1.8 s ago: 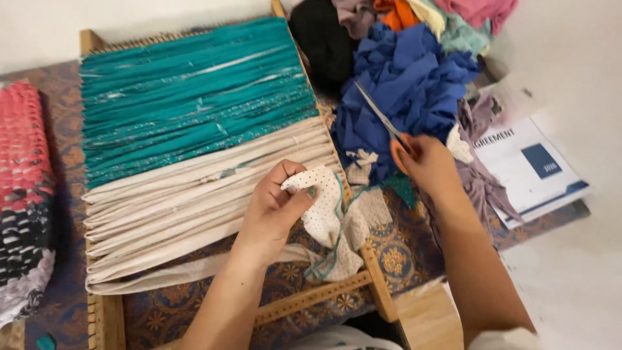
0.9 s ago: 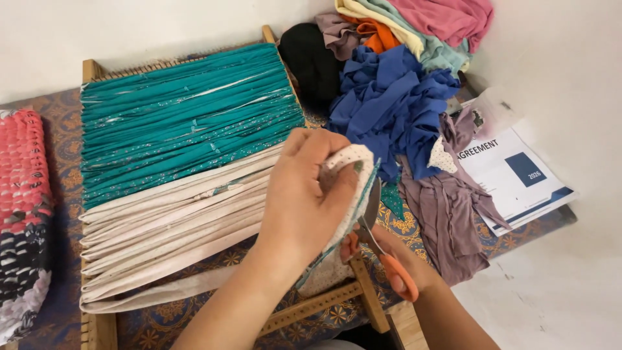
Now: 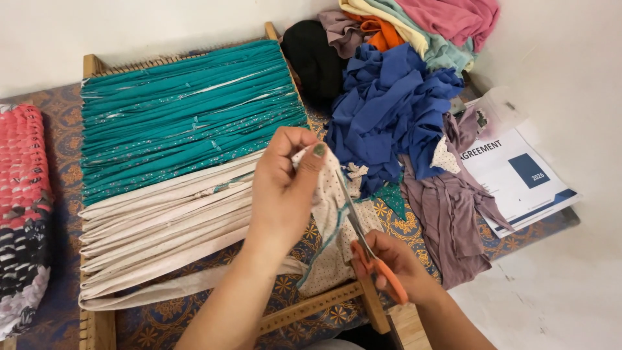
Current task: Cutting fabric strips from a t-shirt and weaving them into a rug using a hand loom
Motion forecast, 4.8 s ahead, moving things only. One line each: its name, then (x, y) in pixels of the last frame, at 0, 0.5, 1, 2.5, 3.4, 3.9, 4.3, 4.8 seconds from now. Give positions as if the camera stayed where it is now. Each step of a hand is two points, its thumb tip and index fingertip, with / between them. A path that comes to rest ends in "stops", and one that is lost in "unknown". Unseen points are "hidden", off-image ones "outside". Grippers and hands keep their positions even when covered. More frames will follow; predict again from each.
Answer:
orange-handled scissors: (365, 245) (381, 244) (372, 245) (372, 256) (367, 258) (370, 261) stops
dotted cream fabric strip with teal edge: (333, 219) (342, 215) (335, 224) (333, 235) (331, 234) (329, 236) (332, 242) (328, 243)
left hand: (322, 151)/(318, 149) (331, 205)/(336, 186) (334, 209)/(330, 186) (344, 219)/(339, 193) (334, 211)/(324, 203) (330, 210)/(324, 206) (338, 216)/(329, 210) (329, 212)/(316, 206)
right hand: (380, 285)/(362, 261) (416, 278)/(376, 268) (404, 273)/(375, 274) (400, 288)/(396, 283) (401, 298)/(387, 285) (402, 292)/(390, 286) (405, 301)/(383, 289) (395, 297)/(381, 289)

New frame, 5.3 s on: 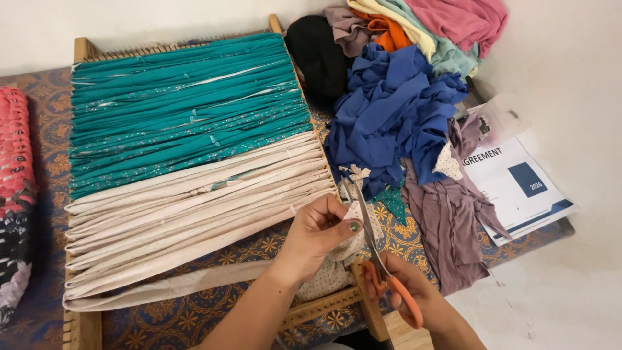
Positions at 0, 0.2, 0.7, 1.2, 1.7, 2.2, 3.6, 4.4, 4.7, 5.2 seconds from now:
orange-handled scissors: (376, 261) (375, 261) (375, 260) (403, 194) stops
dotted cream fabric strip with teal edge: (342, 251) (342, 250) (341, 250) (338, 249) (345, 246) (346, 248) (358, 223) (367, 219) (344, 230) (368, 224)
left hand: (355, 229)/(346, 223) (354, 226)/(345, 220) (353, 228)/(342, 224) (353, 214)/(354, 214) (354, 227)/(349, 219) (354, 224)/(353, 216) (352, 225)/(350, 216) (344, 241)/(348, 229) (319, 247)/(316, 223) (309, 280)/(310, 275)
right hand: (393, 295)/(364, 273) (392, 301)/(363, 273) (384, 295)/(384, 285) (413, 220)/(424, 202) (360, 226)/(356, 218) (391, 203)/(395, 192) (371, 219)/(367, 218) (425, 202)/(424, 178) (362, 242)/(348, 239) (352, 239)/(347, 226)

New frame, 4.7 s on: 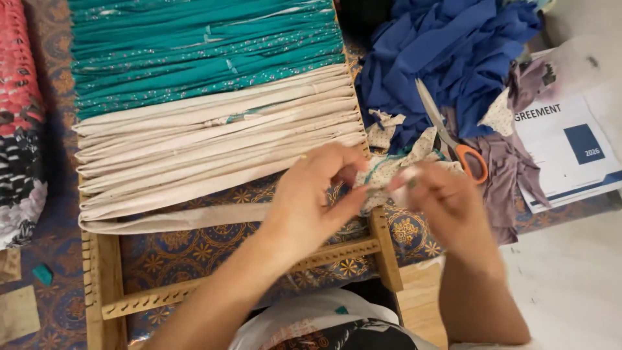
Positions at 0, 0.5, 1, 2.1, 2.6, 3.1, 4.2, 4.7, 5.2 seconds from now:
dotted cream fabric strip with teal edge: (394, 178) (411, 174) (418, 171) (411, 163) (403, 163) (407, 161) (401, 166) (405, 163) (406, 161)
plain cream fabric strip: (194, 218) (192, 219) (184, 225) (169, 218) (163, 218) (163, 218) (168, 221) (166, 218) (171, 219)
left hand: (362, 195)/(364, 166) (333, 225)/(335, 221) (318, 206)/(314, 202) (331, 170)/(326, 148) (331, 163)/(331, 161) (330, 169)/(327, 166) (313, 155)/(312, 153) (337, 192)/(337, 157) (327, 180)/(326, 167)
right hand: (409, 194)/(393, 189) (388, 189)/(385, 174) (325, 177)/(327, 159) (409, 174)/(356, 104) (333, 171)/(331, 137) (351, 154)/(345, 152) (317, 201)/(313, 199) (341, 171)/(335, 169) (330, 177)/(330, 171)

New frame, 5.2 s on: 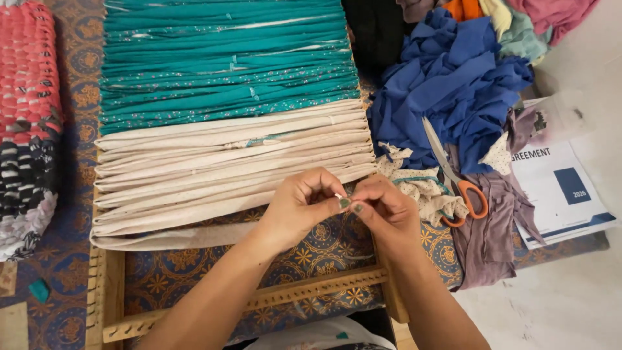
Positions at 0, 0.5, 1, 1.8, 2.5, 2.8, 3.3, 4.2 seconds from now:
left hand: (348, 207)/(347, 194) (342, 204)/(343, 196) (339, 203)/(343, 196) (340, 193)/(344, 197) (340, 196)/(343, 197) (342, 194)/(342, 197) (325, 177)/(328, 181) (350, 210)/(347, 203)
right hand: (351, 204)/(351, 198) (348, 206)/(348, 200) (347, 203)/(353, 201) (354, 195)/(355, 193) (353, 206)/(352, 212) (341, 211)/(348, 215) (348, 218)/(352, 226) (362, 201)/(349, 193)

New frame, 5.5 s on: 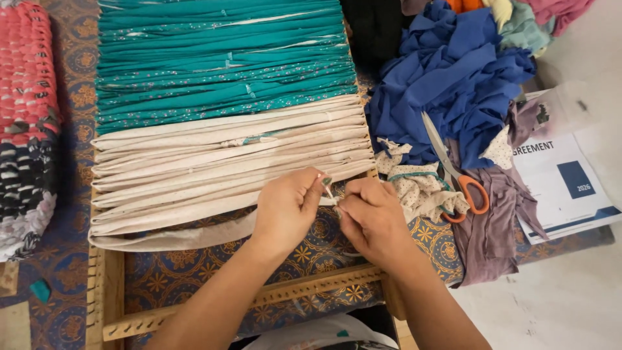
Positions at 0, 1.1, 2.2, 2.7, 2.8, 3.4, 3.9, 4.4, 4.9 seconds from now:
orange-handled scissors: (453, 171) (450, 176) (581, 157) (409, 240) (405, 239) (391, 242) (402, 233) (385, 188) (398, 176)
left hand: (320, 180)/(325, 192) (330, 192)/(335, 174) (329, 198)/(342, 183) (334, 205)/(344, 195) (337, 206)/(349, 197) (344, 212)/(352, 205) (344, 225)/(334, 221) (354, 226)/(347, 220) (355, 220)/(352, 211)
right hand: (336, 211)/(340, 213) (458, 202)/(466, 195) (519, 188)/(537, 153) (403, 280)/(416, 257) (398, 285)/(416, 266) (391, 285)/(401, 269) (397, 267)/(404, 270) (345, 240)/(359, 228) (362, 217)/(370, 214)

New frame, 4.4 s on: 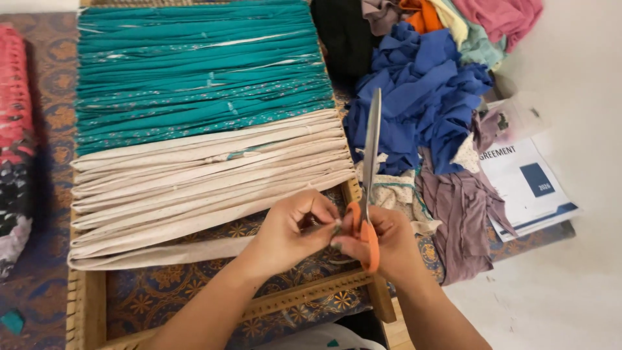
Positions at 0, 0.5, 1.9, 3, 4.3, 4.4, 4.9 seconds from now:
orange-handled scissors: (366, 194) (379, 183) (357, 237) (422, 174) (420, 187) stops
dotted cream fabric strip with teal edge: (397, 197) (394, 192) (392, 204) (385, 204) (389, 209) (377, 213) (354, 231)
plain cream fabric strip: (185, 252) (186, 247) (183, 248) (182, 248) (190, 265) (193, 260) (216, 251)
left hand: (340, 232)/(332, 227) (340, 227)/(336, 219) (307, 194)/(304, 186) (327, 222)/(338, 201) (306, 233)/(315, 222) (312, 231)/(316, 223) (199, 258)/(202, 244)
right hand: (331, 247)/(344, 235) (346, 224)/(354, 221) (357, 278)/(377, 268) (420, 200)/(432, 174) (407, 192)/(406, 178) (377, 224)/(370, 190) (361, 235)/(349, 221)

